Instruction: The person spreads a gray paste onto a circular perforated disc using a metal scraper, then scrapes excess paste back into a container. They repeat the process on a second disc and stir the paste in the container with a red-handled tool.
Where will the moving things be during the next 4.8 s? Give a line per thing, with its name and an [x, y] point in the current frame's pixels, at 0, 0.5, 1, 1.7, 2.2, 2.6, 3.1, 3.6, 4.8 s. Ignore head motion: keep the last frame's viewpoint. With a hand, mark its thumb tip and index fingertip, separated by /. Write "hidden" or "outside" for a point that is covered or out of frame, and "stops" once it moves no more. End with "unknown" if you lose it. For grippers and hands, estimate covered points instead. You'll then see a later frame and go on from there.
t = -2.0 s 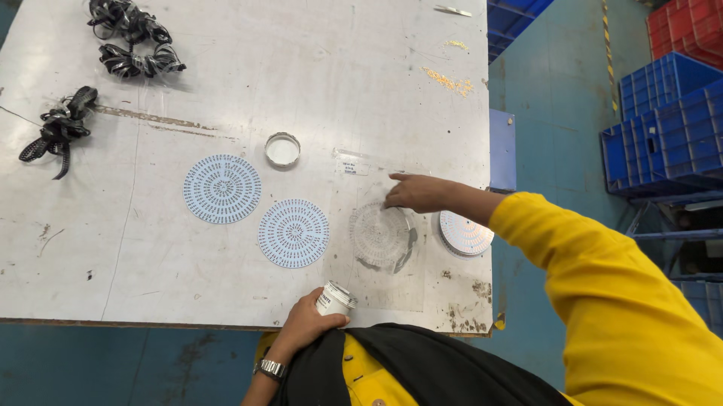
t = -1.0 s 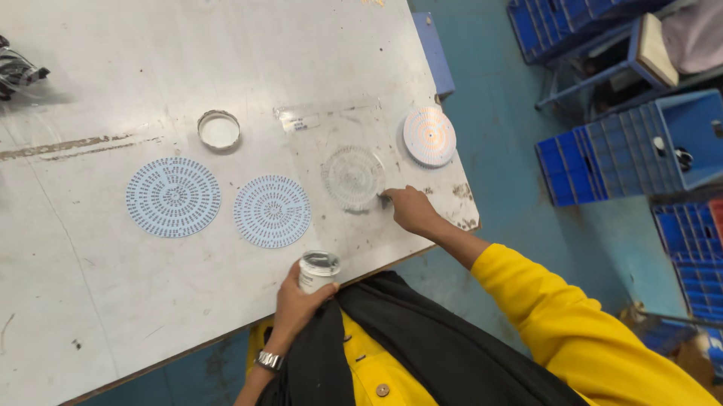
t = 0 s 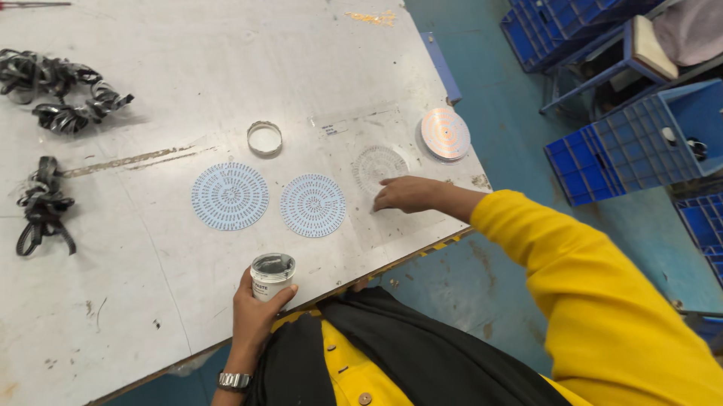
white jar of gray paste: [272, 276] [281, 254] [362, 215] [400, 201] [403, 204] [398, 211] [355, 233] [340, 261] [342, 251]
flat metal scraper: [394, 198] [407, 198] [424, 198] [438, 192] [418, 187] [421, 191] [437, 174] [362, 117] hidden
left hand: [294, 287]/[276, 266] [307, 267]/[284, 241] [383, 231]/[354, 196] [419, 215]/[391, 179] [421, 218]/[396, 183] [414, 225]/[391, 190] [375, 247]/[350, 218] [360, 273]/[333, 250] [359, 267]/[336, 239]
right hand: [396, 200]/[373, 210] [411, 205]/[392, 207] [429, 206]/[410, 189] [443, 205]/[433, 182] [437, 206]/[425, 194] [452, 203]/[425, 199] [430, 173]/[414, 160] [372, 116]/[349, 114] [434, 200]/[407, 199]

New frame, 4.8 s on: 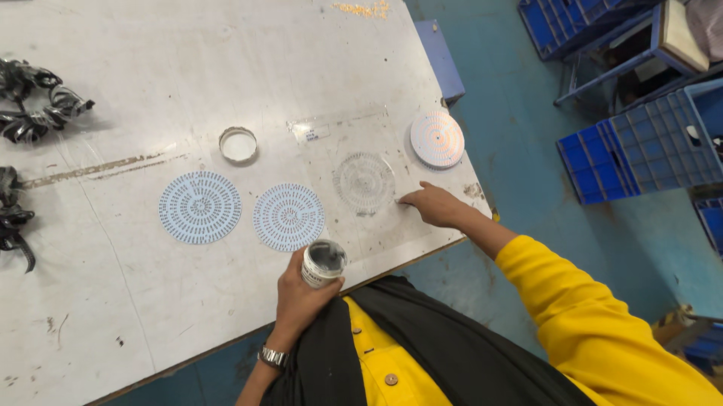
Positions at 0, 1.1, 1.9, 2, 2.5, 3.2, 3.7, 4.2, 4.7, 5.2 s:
white jar of gray paste: [323, 262] [299, 259] [309, 264] [309, 263] [310, 260] [310, 256] [318, 252] [345, 236] [335, 235] [307, 229]
flat metal scraper: hidden hidden hidden hidden hidden hidden hidden [406, 193] [387, 207] [357, 205]
left hand: [340, 279]/[318, 249] [323, 268]/[294, 246] [333, 262]/[299, 254] [333, 261]/[299, 253] [335, 259]/[300, 253] [335, 255]/[299, 249] [342, 253]/[308, 243] [365, 251]/[333, 217] [357, 250]/[329, 212] [331, 242]/[298, 206]
right hand: [428, 205]/[401, 202] [407, 210]/[388, 219] [375, 201]/[363, 208] [367, 200]/[355, 207] [361, 201]/[352, 207] [376, 205]/[368, 212] [387, 202]/[378, 213] [417, 196]/[396, 180] [394, 217]/[381, 195] [362, 214]/[347, 194]

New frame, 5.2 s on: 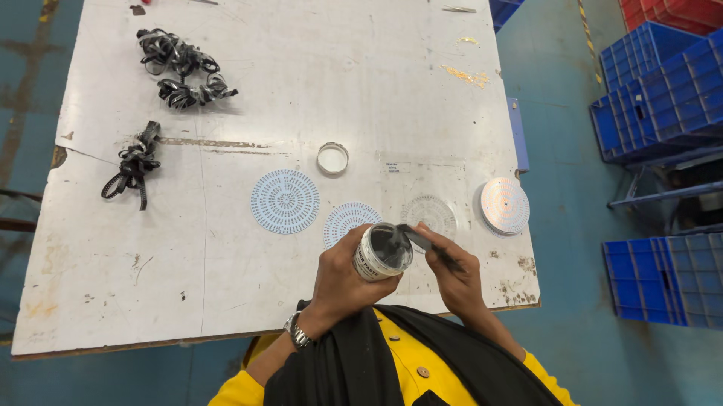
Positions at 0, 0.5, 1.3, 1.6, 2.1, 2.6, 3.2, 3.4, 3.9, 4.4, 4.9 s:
white jar of gray paste: [383, 251] [381, 252] [381, 260] [394, 265] [409, 279] [444, 282] [389, 279] [288, 280] [107, 265] [99, 242] [122, 204]
flat metal scraper: [425, 244] [400, 223] [437, 239] [434, 254] [447, 265] [477, 257] [413, 198] [407, 181] [406, 177] [406, 172] [406, 168]
red T-handle tool: outside outside outside outside outside outside outside outside outside [219, 8] [307, 39]
left hand: [401, 271]/[382, 229] [397, 272]/[379, 228] [395, 283]/[381, 234] [397, 284]/[389, 239] [413, 297]/[404, 252] [441, 301]/[437, 256] [393, 299]/[383, 256] [300, 300]/[279, 255] [142, 272]/[96, 246] [133, 250]/[92, 223] [156, 228]/[105, 172]
right hand: [427, 253]/[419, 231] [423, 246]/[407, 234] [447, 239]/[433, 221] [443, 247]/[426, 228] [443, 248]/[425, 237] [464, 242]/[447, 231] [419, 196]/[411, 183] [412, 178]/[425, 159] [229, 34]/[212, 21] [221, 13]/[222, 9] [330, 54]/[325, 33]

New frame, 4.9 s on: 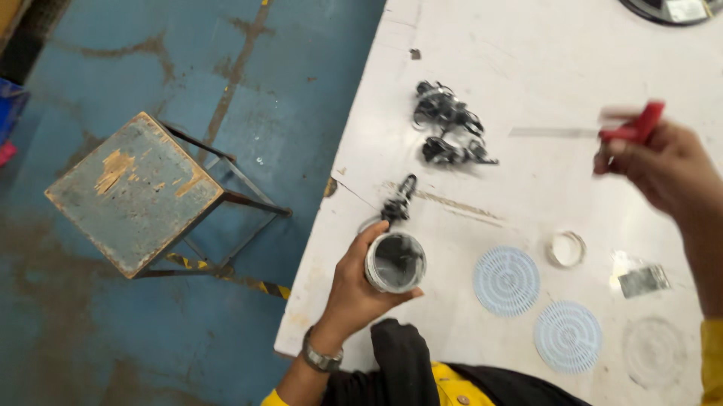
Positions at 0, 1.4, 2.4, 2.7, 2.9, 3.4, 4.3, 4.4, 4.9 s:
white jar of gray paste: [395, 263] outside outside outside [555, 386] [558, 368] [565, 384] [566, 387] outside
red T-handle tool: [610, 133] outside outside outside outside outside outside outside outside
left hand: [419, 294]/[387, 229] outside outside [577, 376]/[578, 395] [555, 359]/[551, 372] [567, 359]/[562, 352] [571, 371]/[576, 365] [573, 376]/[576, 368] outside/[589, 400]
right hand: [613, 143]/[611, 116] outside outside outside outside outside/[613, 401] outside outside outside

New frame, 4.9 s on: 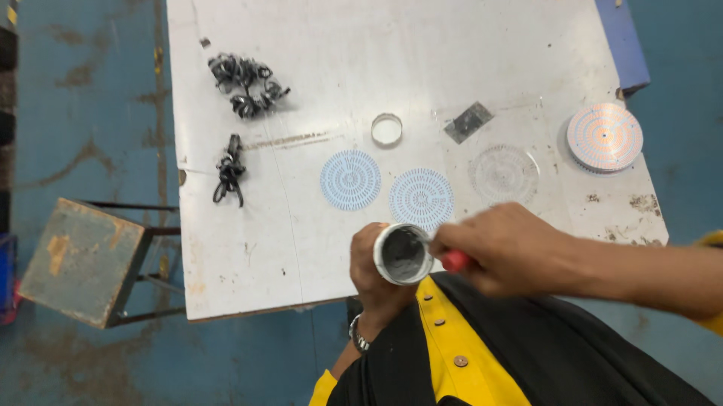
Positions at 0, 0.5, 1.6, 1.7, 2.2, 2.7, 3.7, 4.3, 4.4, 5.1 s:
white jar of gray paste: [402, 254] [426, 270] [431, 271] [431, 271] [432, 259] [433, 258] [434, 259] [426, 257] stops
red T-handle tool: [447, 256] [458, 291] [459, 259] [472, 289] [458, 242] [473, 281] [481, 286] [461, 273] [469, 278] [462, 260]
left hand: [424, 250]/[390, 231] [450, 282]/[418, 246] [455, 285]/[430, 247] [455, 285]/[429, 245] [456, 277]/[431, 237] [456, 271]/[432, 235] [452, 267]/[435, 235] [448, 264]/[426, 234] stops
right hand: [459, 275]/[434, 260] [475, 298]/[460, 286] [476, 289]/[464, 277] [479, 291]/[464, 281] [474, 274]/[467, 268] [483, 279]/[465, 274] [489, 280]/[466, 274] [476, 277]/[455, 270] stops

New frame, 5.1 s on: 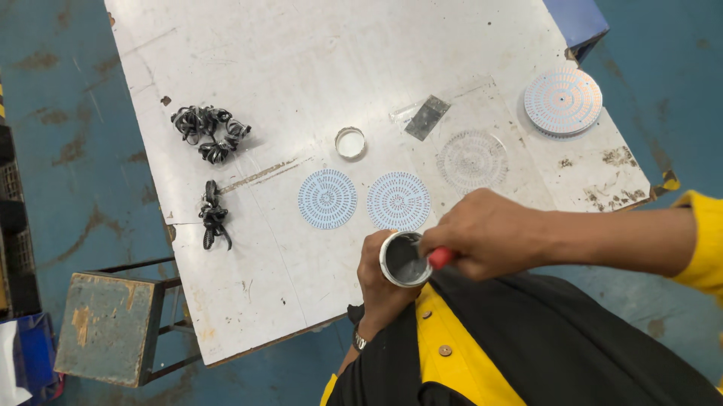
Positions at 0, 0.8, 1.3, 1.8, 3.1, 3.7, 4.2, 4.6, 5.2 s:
white jar of gray paste: [406, 259] [391, 245] [362, 262] [333, 264] [339, 265] [341, 266] [342, 260] stops
red T-handle tool: [435, 256] [444, 267] [384, 238] [325, 241] [294, 258] [296, 259] [297, 272] [323, 309] [319, 298]
left hand: [429, 262]/[400, 239] [414, 247]/[382, 224] [390, 268]/[355, 247] [347, 279]/[289, 273] [294, 250]/[292, 250] [297, 250]/[290, 248] [302, 273]/[298, 260] [326, 324]/[325, 307] [312, 328]/[307, 338]
right hand: [455, 272]/[431, 268] [462, 269]/[433, 264] [400, 249]/[385, 233] [333, 247]/[320, 235] [331, 261]/[323, 258] [336, 264]/[330, 260] [344, 261]/[344, 260] [350, 267]/[349, 262] [356, 271]/[355, 264]

